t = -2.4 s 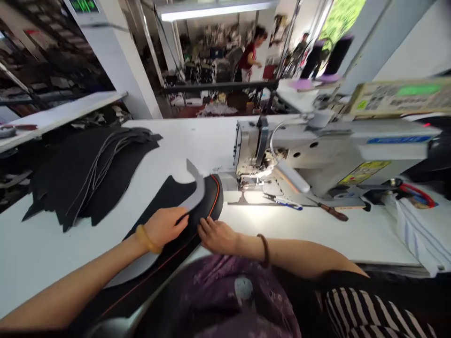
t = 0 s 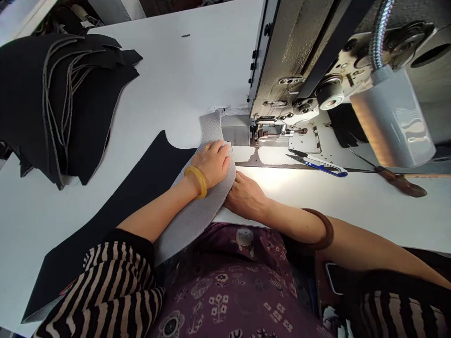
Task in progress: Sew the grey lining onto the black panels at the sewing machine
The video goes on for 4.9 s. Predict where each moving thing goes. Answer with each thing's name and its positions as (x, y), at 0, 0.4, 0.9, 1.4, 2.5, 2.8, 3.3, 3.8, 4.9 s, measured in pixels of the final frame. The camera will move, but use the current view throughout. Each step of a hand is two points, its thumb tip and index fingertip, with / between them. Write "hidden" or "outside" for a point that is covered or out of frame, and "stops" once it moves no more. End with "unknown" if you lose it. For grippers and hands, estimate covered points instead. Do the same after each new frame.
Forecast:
grey lining piece: (201, 202) (198, 206) (217, 193) (213, 190) (215, 184) (209, 188) (196, 184) (202, 189) (211, 183)
black panel with orange piping: (130, 202) (127, 194) (147, 173) (147, 172) (161, 158) (161, 161) (161, 160) (166, 158) (161, 161)
left hand: (226, 157)/(227, 148) (229, 157)/(231, 150) (251, 150)/(252, 144) (252, 149)/(253, 142) (254, 147)/(252, 150) (246, 187)/(253, 159) (235, 169)/(252, 157) unknown
right hand: (221, 192)/(220, 191) (229, 190)/(228, 193) (248, 182)/(244, 184) (247, 181)/(243, 182) (239, 178)/(231, 170) (237, 183)/(230, 169) (237, 175)/(236, 165) (237, 176)/(233, 170) (237, 179)/(228, 172)

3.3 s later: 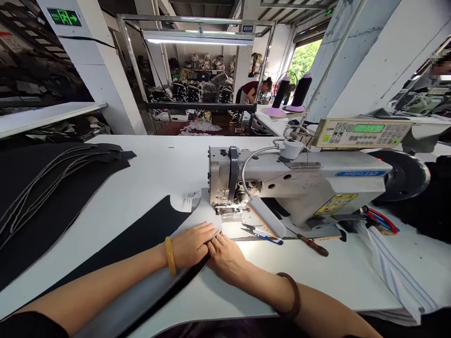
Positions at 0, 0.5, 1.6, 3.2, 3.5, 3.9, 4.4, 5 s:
grey lining piece: (166, 268) (171, 274) (181, 264) hidden (200, 221) (189, 234) (183, 244) (181, 247)
black panel with orange piping: (134, 242) (139, 240) (134, 243) hidden (177, 209) (153, 227) (144, 233) (140, 236)
right hand: (207, 252)/(206, 241) (207, 254)/(202, 247) (206, 257)/(198, 249) unknown

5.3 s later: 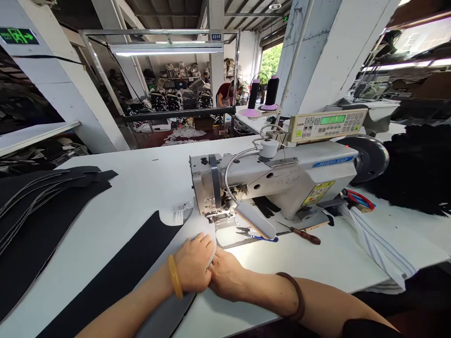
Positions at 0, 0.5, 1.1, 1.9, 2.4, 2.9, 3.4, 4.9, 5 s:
grey lining piece: (176, 272) (159, 306) (167, 291) (169, 282) (176, 259) (178, 258) (181, 251) (189, 223) (189, 221)
black panel with orange piping: (123, 268) (117, 278) (137, 262) (140, 256) outside outside outside (161, 334) (166, 328)
left hand: (206, 269)/(212, 253) (203, 265)/(205, 262) (208, 264)/(207, 255) (200, 256)/(207, 249) (201, 253)/(206, 242) (204, 255)/(208, 249) (207, 253)/(211, 244) stops
right hand: (202, 276)/(193, 265) (203, 274)/(197, 267) (206, 278)/(202, 277) (204, 269)/(198, 259) (208, 268)/(202, 254) (206, 277)/(203, 256) (209, 278)/(204, 259) (216, 279)/(205, 269) (217, 283)/(202, 270)

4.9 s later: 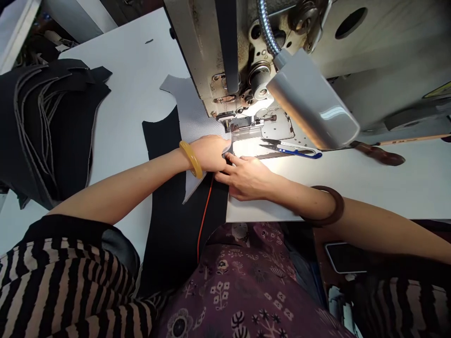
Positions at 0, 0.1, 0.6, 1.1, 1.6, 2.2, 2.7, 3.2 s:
grey lining piece: (194, 130) (194, 126) (191, 117) (194, 111) (195, 109) (189, 96) (184, 83) (181, 73)
black panel with orange piping: (176, 214) (180, 211) (184, 201) (187, 193) (190, 198) (195, 186) (196, 175) (198, 168)
right hand: (227, 185)/(216, 176) (228, 188)/(213, 177) (231, 193)/(213, 175) (223, 184)/(214, 176) (224, 179)/(218, 176) (223, 178)/(215, 171) (222, 170)/(213, 160) (225, 170)/(214, 158)

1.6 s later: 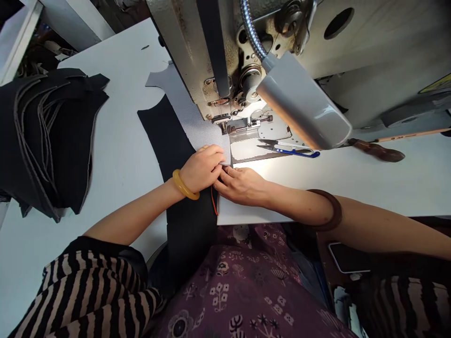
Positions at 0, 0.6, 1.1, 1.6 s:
grey lining piece: (190, 113) (184, 100) (179, 88) (176, 78)
black panel with orange piping: (189, 202) (193, 189) (194, 178) (197, 171)
left hand: (218, 163)/(224, 164) (218, 153)/(218, 156) (218, 143)/(218, 147) (215, 139)/(219, 142)
right hand: (222, 181)/(217, 178) (221, 180)/(213, 173) (220, 172)/(211, 163) (223, 172)/(212, 160)

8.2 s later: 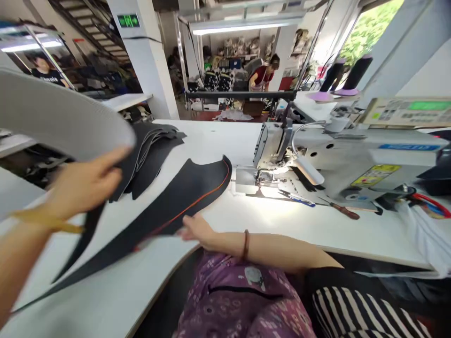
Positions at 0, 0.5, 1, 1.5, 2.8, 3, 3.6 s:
grey lining piece: (74, 131) (176, 195) (211, 195) (225, 188) (229, 208) stops
black panel with orange piping: (162, 208) (187, 197) (181, 189) (191, 186) (197, 186) stops
left hand: (119, 169)/(118, 155) (190, 188)/(198, 180) (235, 188)/(236, 186) (244, 203)/(247, 196) (247, 197)/(244, 198) (244, 195)/(247, 192) (245, 191)/(247, 189)
right hand: (179, 214)/(178, 216) (231, 192)/(228, 189) (241, 198)/(238, 195) (246, 203)/(240, 199) (248, 210)/(244, 217) (247, 210)/(245, 217) (248, 210)/(244, 213)

